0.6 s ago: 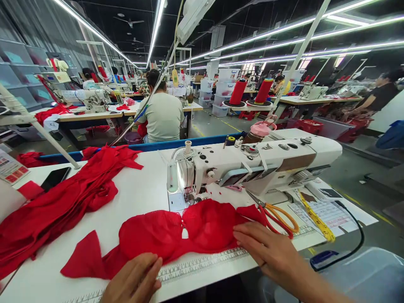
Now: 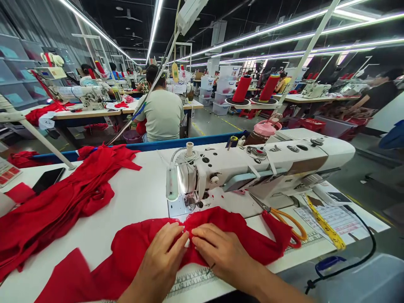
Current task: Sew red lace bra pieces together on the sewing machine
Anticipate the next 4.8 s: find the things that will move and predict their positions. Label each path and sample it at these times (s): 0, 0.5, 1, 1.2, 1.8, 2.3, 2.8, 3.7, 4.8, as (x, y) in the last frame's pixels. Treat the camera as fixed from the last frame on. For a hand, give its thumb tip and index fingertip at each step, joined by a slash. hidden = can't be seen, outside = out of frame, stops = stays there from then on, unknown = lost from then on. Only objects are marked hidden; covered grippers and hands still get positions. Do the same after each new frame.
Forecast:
left hand: (179, 247)/(189, 235) (181, 249)/(189, 236) (180, 249)/(190, 236) (180, 248)/(190, 234) (178, 239)/(184, 227) (178, 248)/(180, 223) (169, 245)/(180, 242) (173, 247)/(179, 233) (176, 249)/(184, 231)
right hand: (200, 244)/(192, 243) (200, 246)/(193, 243) (205, 248)/(191, 242) (209, 249)/(192, 242) (191, 241)/(187, 231) (191, 258)/(187, 227) (192, 257)/(187, 226) stops

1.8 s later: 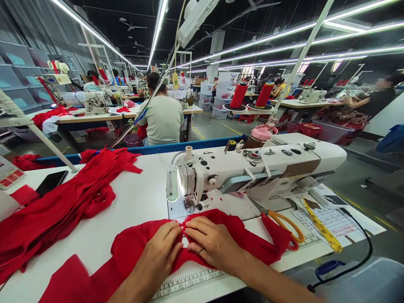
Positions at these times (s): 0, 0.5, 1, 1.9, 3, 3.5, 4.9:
left hand: (178, 240)/(183, 228) (177, 250)/(179, 225) (169, 247)/(179, 243) (173, 248)/(179, 235) (175, 250)/(183, 232) (167, 243)/(177, 235) (175, 246)/(178, 230)
right hand: (190, 242)/(186, 232) (190, 259)/(186, 228) (191, 258)/(187, 228) (191, 257)/(187, 228) (191, 255)/(186, 227) (192, 250)/(187, 240) (189, 256)/(186, 232)

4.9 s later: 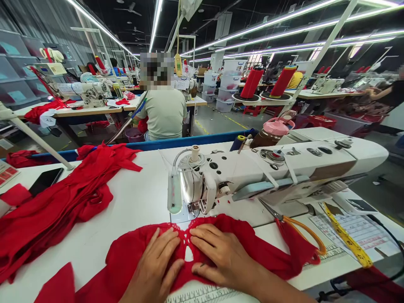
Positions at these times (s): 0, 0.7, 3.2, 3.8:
left hand: (178, 258)/(181, 239) (182, 264)/(181, 237) (179, 298)/(182, 288) (180, 288)/(187, 266)
right hand: (193, 269)/(190, 241) (193, 273)/(190, 240) (199, 274)/(192, 274) (205, 280)/(192, 275)

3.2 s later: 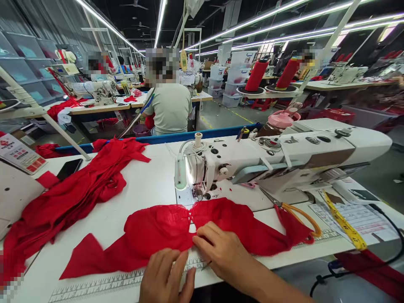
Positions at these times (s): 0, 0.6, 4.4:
red lace bra: (191, 225) (191, 223) (184, 257)
left hand: (184, 259)/(187, 251) (185, 252)/(192, 238) unknown
right hand: (202, 244)/(195, 243) (207, 249)/(195, 245) (200, 262)/(197, 269)

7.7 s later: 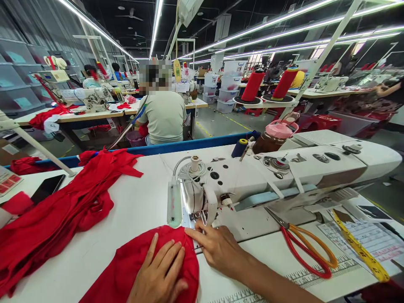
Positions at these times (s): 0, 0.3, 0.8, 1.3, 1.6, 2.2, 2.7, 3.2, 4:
red lace bra: (150, 269) (153, 269) (153, 267) (154, 264) (154, 263) (154, 264) (154, 264) (154, 264) (144, 259)
left hand: (188, 277)/(185, 251) (193, 274)/(189, 241) (187, 268)/(187, 239) (167, 254)/(181, 246) (170, 256)/(189, 241) (170, 258)/(189, 242) (173, 257)/(191, 242) (173, 257)/(190, 243) (169, 246)/(187, 235)
right hand: (208, 241)/(186, 231) (208, 242)/(186, 231) (212, 248)/(192, 249) (216, 249)/(196, 249) (217, 252)/(199, 251) (215, 252)/(193, 246) (217, 253)/(191, 244) (217, 254)/(196, 245) (212, 248)/(191, 238)

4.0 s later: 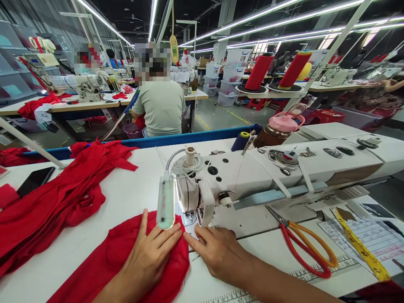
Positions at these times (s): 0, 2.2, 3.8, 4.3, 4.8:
red lace bra: (136, 257) (131, 240) outside (185, 271) (183, 261)
thin metal tweezers: hidden hidden hidden outside (206, 286)
left hand: (163, 243)/(182, 232) (165, 224)/(181, 215) outside outside/(181, 289) (174, 270)/(181, 252)
right hand: (208, 246)/(186, 235) (209, 236)/(199, 225) (282, 293)/(274, 297) (227, 285)/(205, 279) (194, 265)/(186, 254)

